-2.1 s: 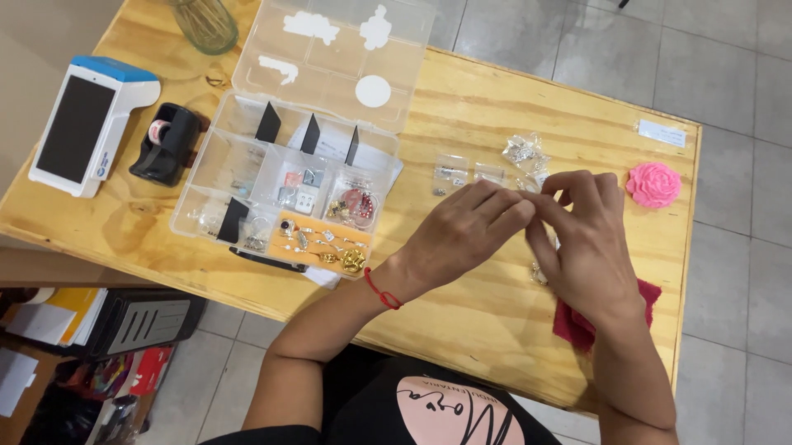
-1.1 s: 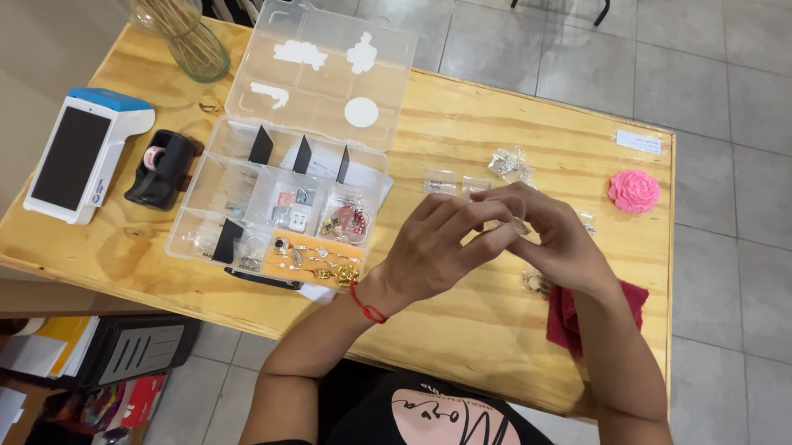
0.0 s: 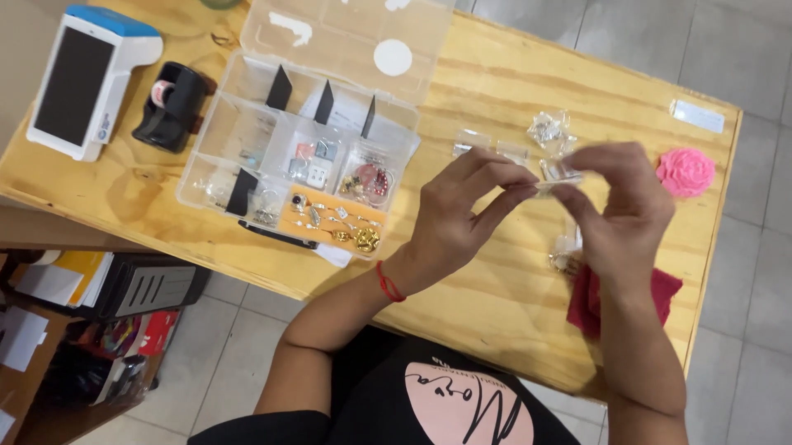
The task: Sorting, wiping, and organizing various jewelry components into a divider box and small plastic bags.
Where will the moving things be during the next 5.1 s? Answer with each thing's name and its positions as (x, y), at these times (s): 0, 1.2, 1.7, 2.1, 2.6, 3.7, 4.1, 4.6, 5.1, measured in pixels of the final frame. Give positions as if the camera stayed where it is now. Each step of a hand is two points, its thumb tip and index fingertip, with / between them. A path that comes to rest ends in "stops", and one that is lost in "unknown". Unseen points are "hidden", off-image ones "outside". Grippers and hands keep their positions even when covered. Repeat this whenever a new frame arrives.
red cloth: (613, 300) (613, 300) (613, 300) (613, 300) (615, 311) (645, 311) stops
thin gold chain: (564, 262) (564, 262) (564, 262) (564, 262) (513, 269) (531, 258) (533, 248) (530, 233) (532, 232)
small clear plastic bag with black writing: hidden (563, 255) (563, 255) (563, 255) (519, 263) (534, 247) (536, 240) (541, 224) (542, 225)
small clear bag with coiled gold jewelry: (557, 177) (460, 217) (457, 241) (451, 216) stops
left hand: (529, 186)/(530, 180) (492, 255)/(486, 249) (474, 271)/(471, 256) (511, 261)/(516, 240) (489, 279)/(503, 249) (521, 236)/(534, 231) (525, 232)/(533, 226) (516, 213)/(522, 214) (529, 219)/(534, 227)
right hand: (552, 180)/(572, 167) (603, 174)/(612, 178) (579, 194)/(593, 183) (591, 236)/(596, 213) (573, 267)/(583, 251) (546, 248)/(563, 227) (546, 236)/(568, 227) (512, 254)/(545, 239) (544, 241)/(547, 234)

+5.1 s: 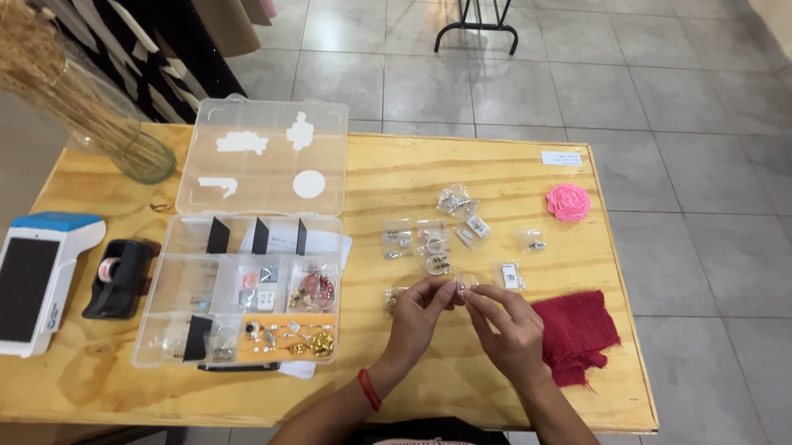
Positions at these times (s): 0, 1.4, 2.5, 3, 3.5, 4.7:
red cloth: (575, 334) (575, 334) (575, 334) (547, 334) (581, 282) (466, 319)
thin gold chain: (460, 294) (471, 308) (465, 310) (464, 290) (461, 246) (421, 212)
small clear plastic bag with black writing: (463, 287) (467, 304) hidden (501, 275) stops
left hand: (454, 285)/(461, 289) (460, 300)/(442, 296) (453, 303)/(465, 299) (455, 292)/(470, 303) (483, 238)/(486, 241) (461, 172)/(441, 169)
right hand: (470, 300)/(469, 294) (472, 289)/(472, 293) (506, 262)/(505, 272) (530, 308)/(541, 286) (597, 283)/(602, 259) (468, 304)/(486, 283)

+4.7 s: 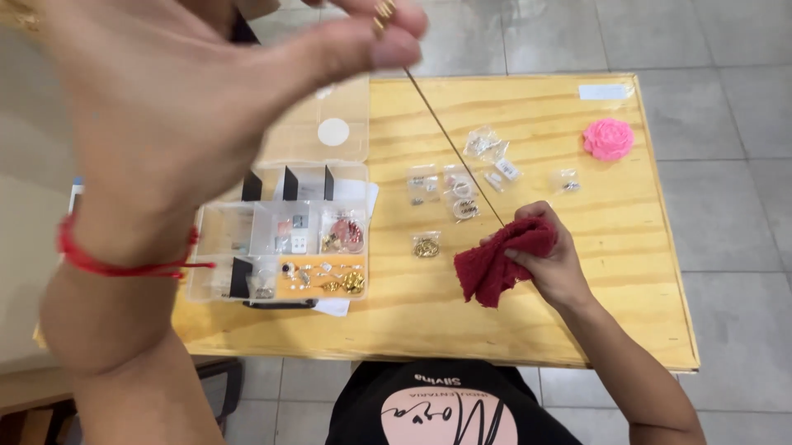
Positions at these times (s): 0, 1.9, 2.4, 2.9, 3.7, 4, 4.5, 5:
red cloth: (501, 260) (583, 251) (558, 226) (558, 226) (577, 259) (538, 281) (521, 294) (521, 271)
thin gold chain: (452, 146) (416, 215) (531, 158) (498, 198) (468, 235) (466, 249) (465, 242) (488, 232)
right hand: (503, 247)/(522, 226) (575, 265)/(597, 229) (530, 205)/(518, 225) unknown

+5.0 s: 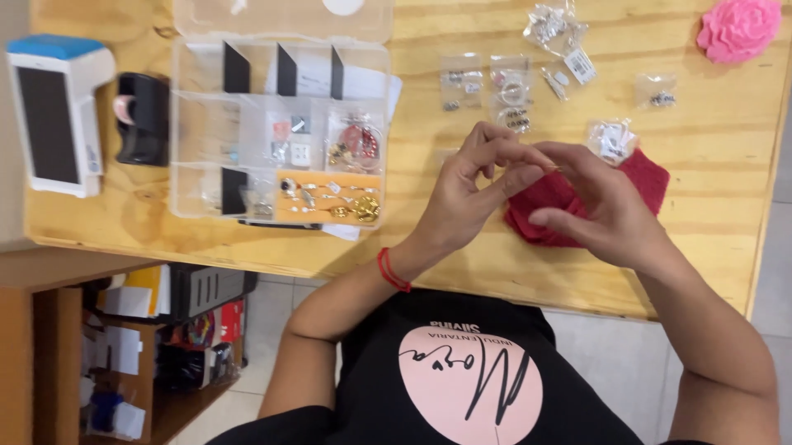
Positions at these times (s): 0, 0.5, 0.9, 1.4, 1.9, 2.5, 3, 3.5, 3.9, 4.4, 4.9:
thin gold chain: (544, 163) (528, 169) (488, 208) (523, 164) (511, 146) (510, 128) (509, 126) (536, 173) (519, 134) (550, 194) (567, 213)
left hand: (530, 170)/(539, 162) (504, 185)/(523, 176) (488, 171)/(496, 162) (500, 185)/(515, 178) (490, 172)/(505, 162) (494, 160)/(506, 149) (493, 164)/(498, 153) (517, 191)/(523, 186) (503, 161)/(509, 149) (541, 208)/(542, 203) (570, 214)/(571, 204)
right hand: (540, 208)/(538, 158) (543, 153)/(548, 160) (512, 152)/(501, 153) (537, 151)/(542, 163) (513, 196)/(515, 201) (507, 194)/(505, 202) (507, 158)/(508, 173) (551, 136)/(560, 156) (509, 185)/(509, 201) (559, 167)/(557, 176) (561, 214)/(551, 200)

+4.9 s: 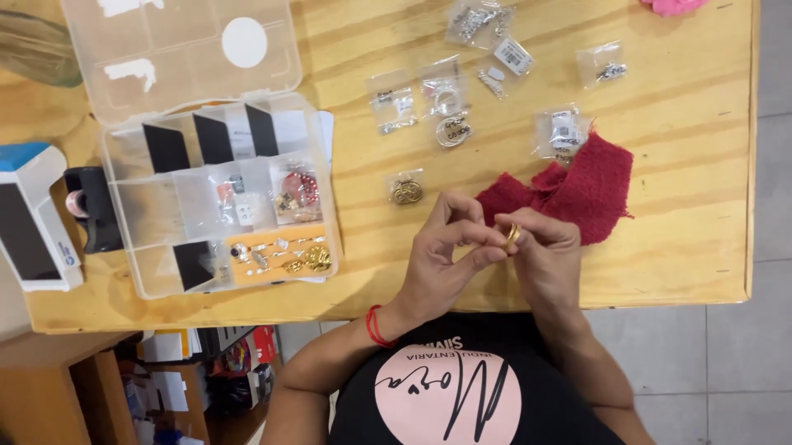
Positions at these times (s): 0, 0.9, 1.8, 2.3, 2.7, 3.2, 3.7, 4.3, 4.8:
thin gold chain: (511, 236) (603, 217) (571, 222) (471, 196) (458, 274) (475, 309) (494, 325) (486, 265) (485, 304)
small clear plastic bag with black writing: (558, 136) (558, 136) (529, 129) (474, 126) (474, 223) (451, 274) (462, 295) (465, 236) (486, 276)
left hand: (503, 248)/(504, 236) (575, 306)/(583, 277) (499, 143)/(497, 135) (452, 167)/(439, 143) (444, 240)/(451, 227) (448, 308)/(454, 271) (424, 252)/(433, 246) (446, 271)/(468, 268) (467, 314)/(473, 299)
right hand: (511, 231)/(502, 215) (606, 209)/(608, 210) (573, 209)/(574, 207) (472, 194)/(478, 188) (457, 266)/(461, 264) (478, 285)/(470, 297) (487, 309)/(488, 311) (490, 265)/(488, 270) (488, 304)/(489, 303)

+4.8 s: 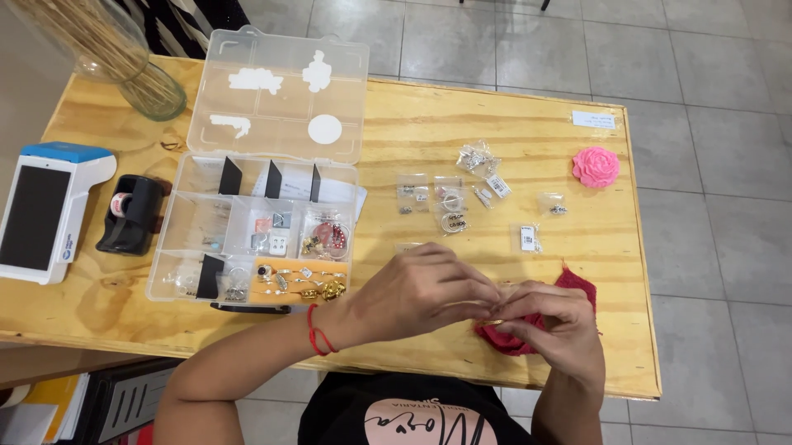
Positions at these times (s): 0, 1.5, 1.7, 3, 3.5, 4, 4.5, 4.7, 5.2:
thin gold chain: (493, 323) (498, 345) (493, 348) (524, 353) (502, 287) (497, 273) (493, 260) (530, 245) (525, 178)
small clear plastic bag with black writing: (501, 290) (476, 315) (475, 317) (507, 314) (504, 268) hidden hidden hidden hidden
left hand: (490, 309)/(496, 298) (484, 301)/(484, 293) (484, 305)/(490, 294) (498, 307)/(497, 292) (480, 235)/(489, 247) (488, 229)/(489, 246) (483, 225)/(490, 234) (468, 204)/(482, 216) (483, 200)/(480, 202)
right hand: (494, 323)/(495, 321) (499, 347)/(499, 341) (495, 349)/(496, 343) (524, 342)/(524, 343) (504, 275)/(511, 283) (508, 256)/(506, 268) (497, 254)/(501, 259) (534, 238)/(540, 243) (533, 169)/(541, 175)

